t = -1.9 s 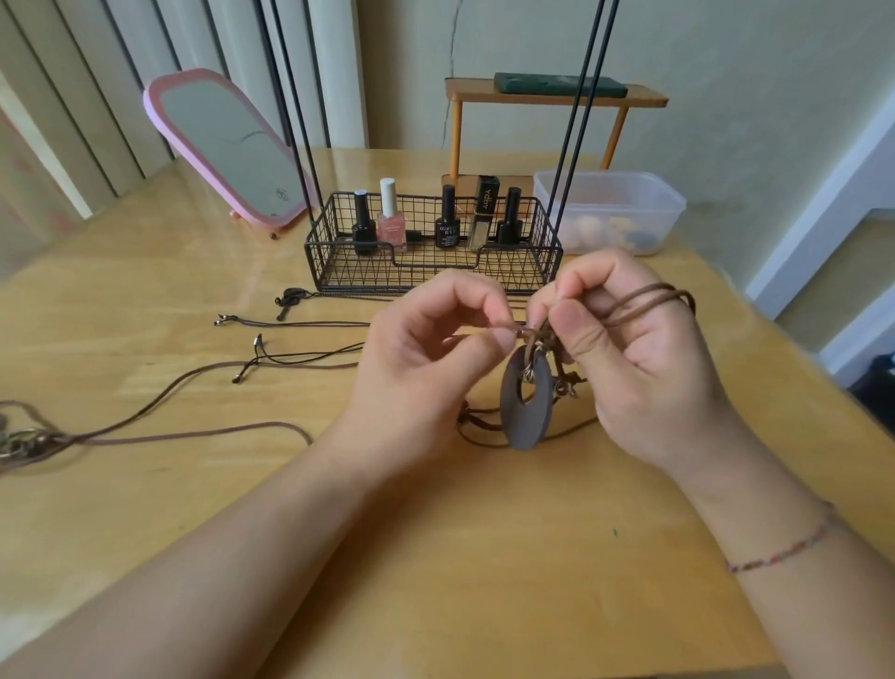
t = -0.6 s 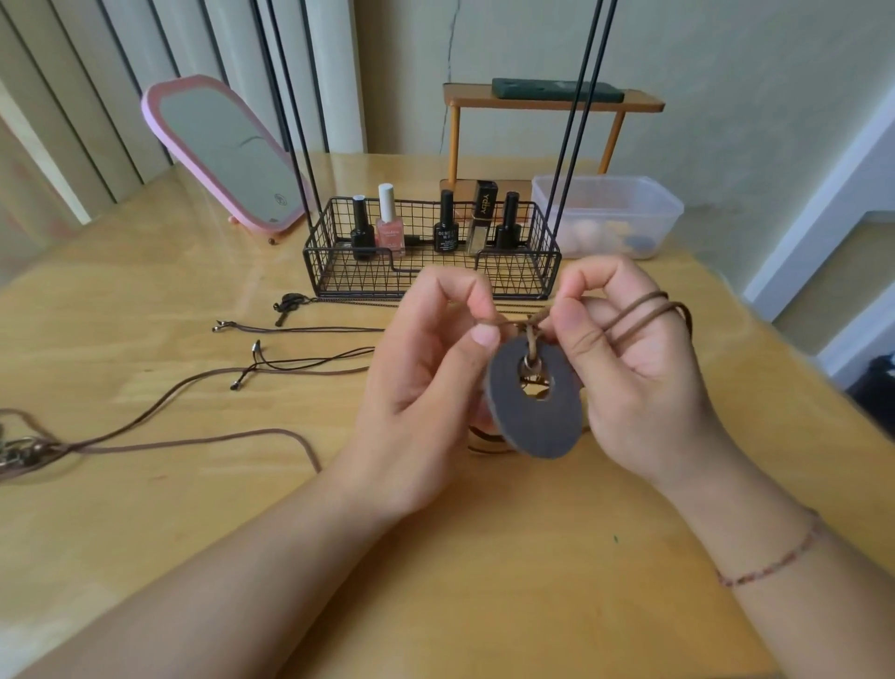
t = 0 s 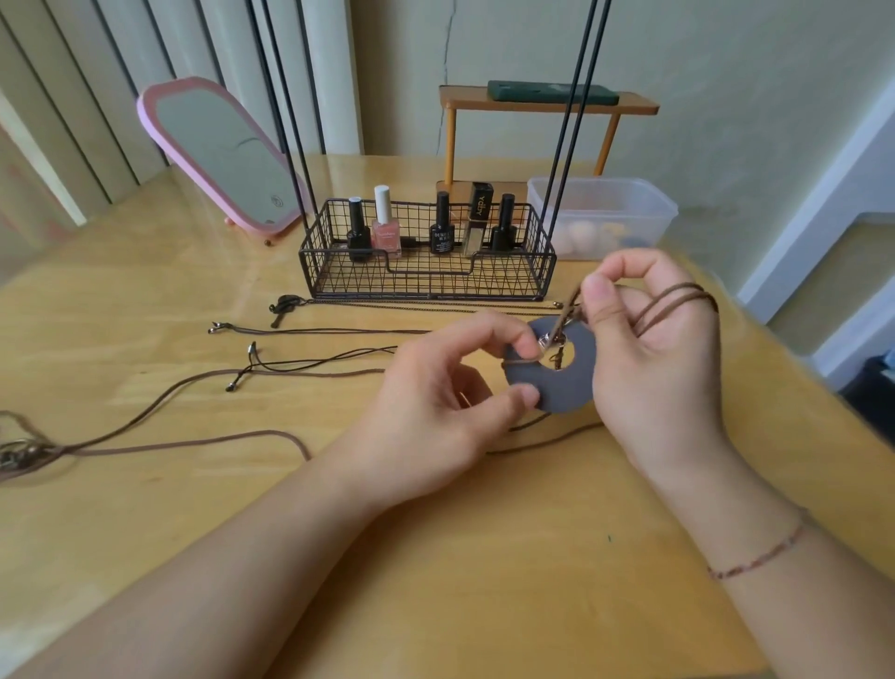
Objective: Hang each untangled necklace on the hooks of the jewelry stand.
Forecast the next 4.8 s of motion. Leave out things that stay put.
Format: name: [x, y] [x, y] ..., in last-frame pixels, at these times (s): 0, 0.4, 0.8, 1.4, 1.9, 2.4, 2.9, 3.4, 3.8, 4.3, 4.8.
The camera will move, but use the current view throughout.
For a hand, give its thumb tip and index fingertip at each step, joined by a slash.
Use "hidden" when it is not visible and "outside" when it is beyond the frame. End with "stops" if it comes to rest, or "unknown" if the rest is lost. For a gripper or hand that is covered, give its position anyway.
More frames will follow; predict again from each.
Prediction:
brown cord necklace with large disc pendant: [557, 371] [556, 335] [561, 379] [373, 266] [206, 265] [367, 560] [447, 508] [428, 499] [423, 500] [416, 520] [418, 505]
left hand: [532, 385]/[529, 361] [531, 342]/[501, 365] [542, 354]/[529, 335] [334, 254]/[356, 235] [198, 256]/[190, 247] [500, 565]/[462, 535] [556, 377]/[546, 410] [404, 392]/[391, 440] [457, 382]/[475, 369] [567, 442]/[573, 344] [542, 410]/[548, 396]
right hand: [594, 272]/[595, 283] [561, 280]/[567, 288] [585, 278]/[579, 289] [709, 216]/[670, 236] [657, 241]/[556, 267] [777, 204]/[740, 259] [546, 279]/[475, 286] [640, 247]/[605, 264] [640, 285]/[643, 359] [649, 360]/[616, 467] [681, 370]/[643, 450]

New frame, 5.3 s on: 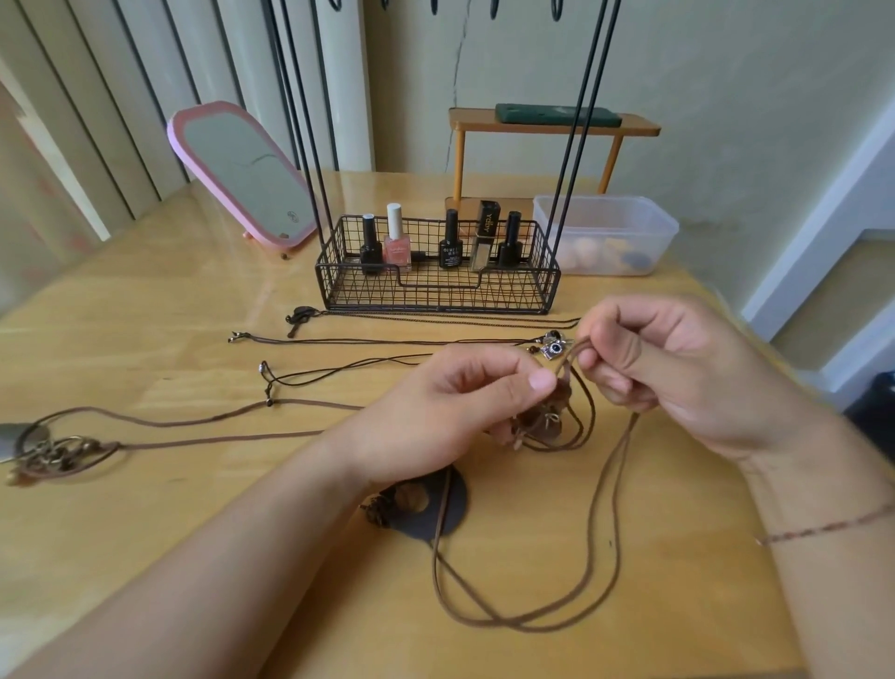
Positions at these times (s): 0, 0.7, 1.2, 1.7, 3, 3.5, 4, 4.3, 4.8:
brown cord necklace with leaf pendant and star charm: [266, 434] [262, 435] [258, 434] [248, 433] [247, 430] [250, 433] [255, 432] [246, 434] [263, 426]
left hand: [548, 377]/[547, 408] [526, 405]/[546, 370] [497, 354]/[506, 313] [442, 319]/[449, 295] [517, 390]/[526, 349] [486, 364]/[514, 361] [476, 338]/[476, 330] [420, 292]/[411, 275] [567, 392]/[558, 348]
right hand: [602, 320]/[584, 364] [588, 352]/[576, 363] [580, 291]/[593, 351] [565, 341]/[541, 362] [560, 313]/[548, 321] [633, 265]/[618, 270] [686, 236]/[677, 243] [753, 223]/[739, 235] [691, 234]/[679, 251]

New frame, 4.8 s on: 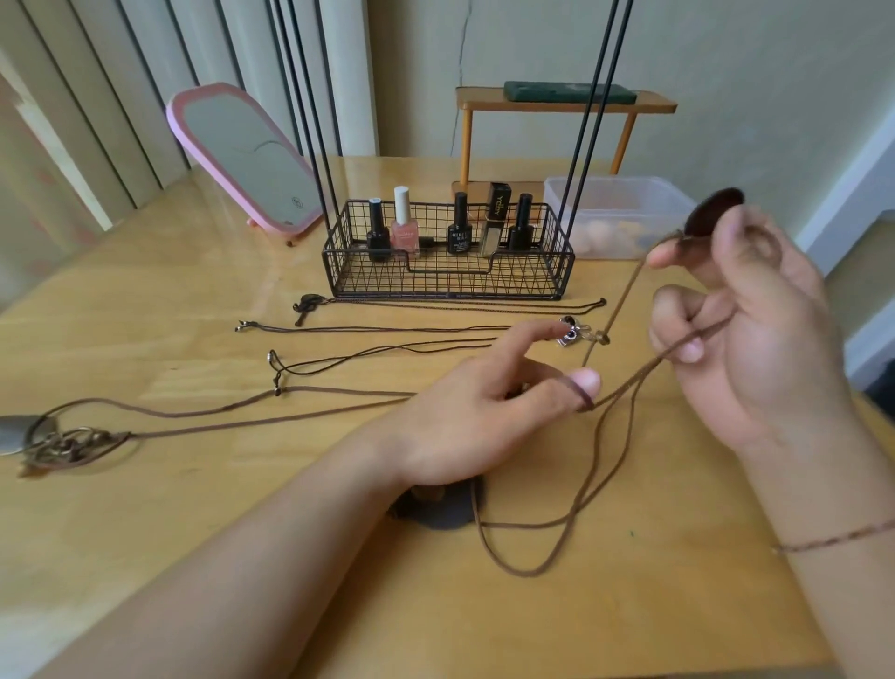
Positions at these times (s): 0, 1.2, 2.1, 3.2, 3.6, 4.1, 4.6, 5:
brown cord necklace with large disc pendant: [447, 505] [445, 482] [713, 401] [672, 338] stops
brown cord necklace with leaf pendant and star charm: [280, 416] [101, 442] [101, 442] outside hidden [244, 231] outside outside
left hand: [590, 379]/[576, 333] [531, 293]/[553, 292] [180, 109]/[200, 199] [449, 437]/[446, 368] [413, 392]/[403, 445] [362, 257]/[351, 324] outside [331, 21]/[338, 76]
right hand: [722, 210]/[711, 228] [553, 260]/[535, 256] [673, 165]/[791, 224] [507, 394]/[507, 417] outside [415, 307]/[394, 376] outside [392, 112]/[388, 146]

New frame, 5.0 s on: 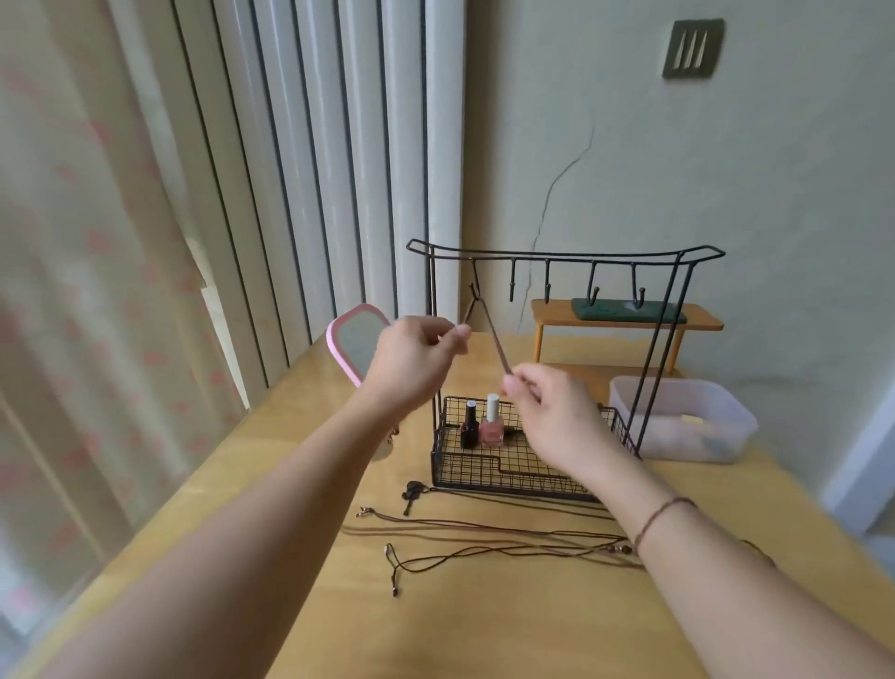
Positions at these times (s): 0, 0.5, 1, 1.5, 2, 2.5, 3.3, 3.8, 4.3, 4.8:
brown cord necklace with leaf pendant and star charm: [482, 311] [475, 382] [486, 306] [472, 288] [480, 300] [477, 291] [466, 364] [477, 306] [473, 346] [471, 373]
left hand: [467, 322]/[466, 348] [479, 332]/[489, 368] [486, 325]/[485, 353] [464, 300]/[471, 327] [469, 311]/[482, 337] [461, 288]/[476, 323] [445, 283]/[462, 315] [474, 303]/[482, 333] [460, 365]/[470, 356] [403, 492]/[418, 483]
right hand: [503, 376]/[497, 395] [461, 401]/[461, 422] [458, 370]/[454, 388] [458, 372]/[454, 383] [462, 385]/[460, 402] [463, 384]/[462, 404] [467, 383]/[464, 401] [459, 391]/[463, 421] [464, 426]/[469, 405] [500, 550]/[501, 534]

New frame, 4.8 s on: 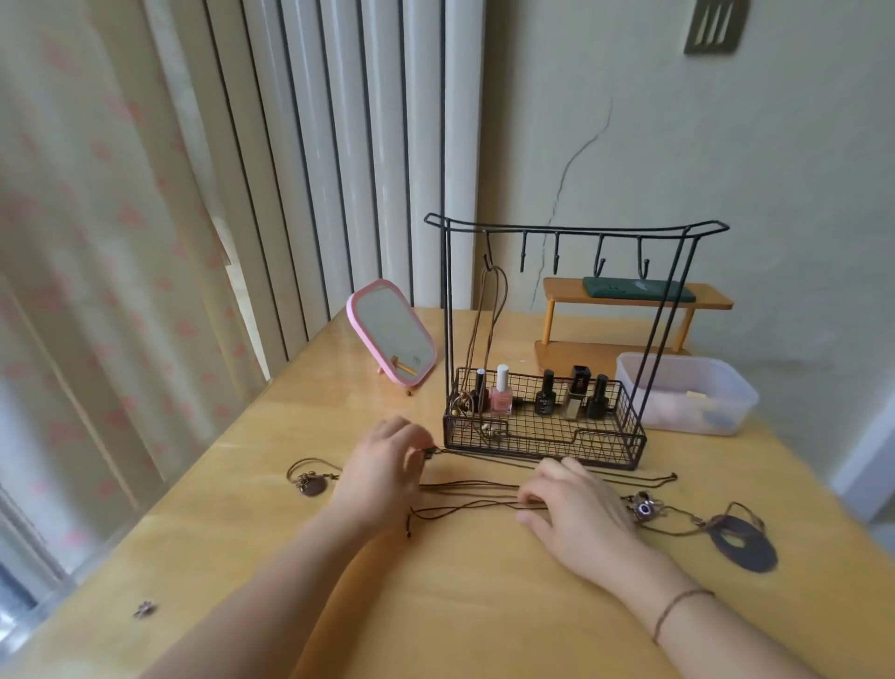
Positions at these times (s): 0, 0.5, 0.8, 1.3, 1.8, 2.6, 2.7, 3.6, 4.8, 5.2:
brown cord necklace with large disc pendant: [743, 543] [743, 546] [742, 547] [737, 552] [584, 462] [538, 421] [548, 430] [573, 466] [546, 465] [544, 511]
dark cord necklace with blue eye pendant: [496, 505] [521, 545] [528, 564] stops
left hand: [418, 453]/[431, 445] [330, 469]/[327, 466] [346, 474]/[354, 454] [321, 464]/[361, 446] [410, 373]/[386, 392] [407, 279]/[404, 289] [404, 295]/[403, 303] [426, 192]/[433, 203] [489, 469]/[494, 468] [532, 282]/[540, 313]
right hand: [506, 505]/[507, 493] [453, 660]/[484, 639] [394, 506]/[396, 452] [413, 450]/[412, 457] [543, 381]/[541, 411] [537, 244]/[545, 281] [532, 253]/[537, 285] [530, 286]/[521, 315] [521, 395]/[526, 442] [512, 428]/[518, 468]

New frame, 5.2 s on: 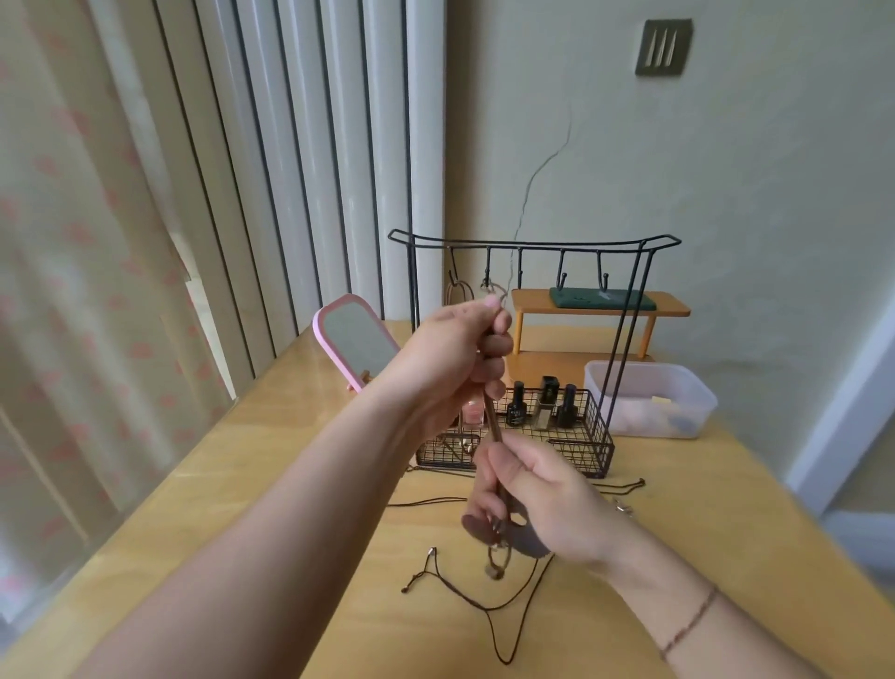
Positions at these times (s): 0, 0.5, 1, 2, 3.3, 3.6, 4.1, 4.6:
brown cord necklace with large disc pendant: [515, 529] [505, 291] [484, 343] [501, 442] stops
dark cord necklace with blue eye pendant: [501, 605] [501, 605] [501, 605] [525, 565] [548, 347] [547, 334] [538, 332] [517, 399]
left hand: [496, 298]/[503, 331] [515, 305]/[520, 340] [483, 365]/[494, 388] [491, 579]/[486, 563] [512, 232]/[513, 233] [503, 210]/[508, 214] [497, 216]/[502, 219] [515, 295]/[529, 287]
right hand: [480, 447]/[488, 486] [481, 389]/[478, 398] [473, 426]/[473, 430] [570, 507]/[574, 516] [574, 428]/[560, 439] [577, 407]/[566, 411] [561, 406]/[548, 412] [502, 486]/[525, 526]

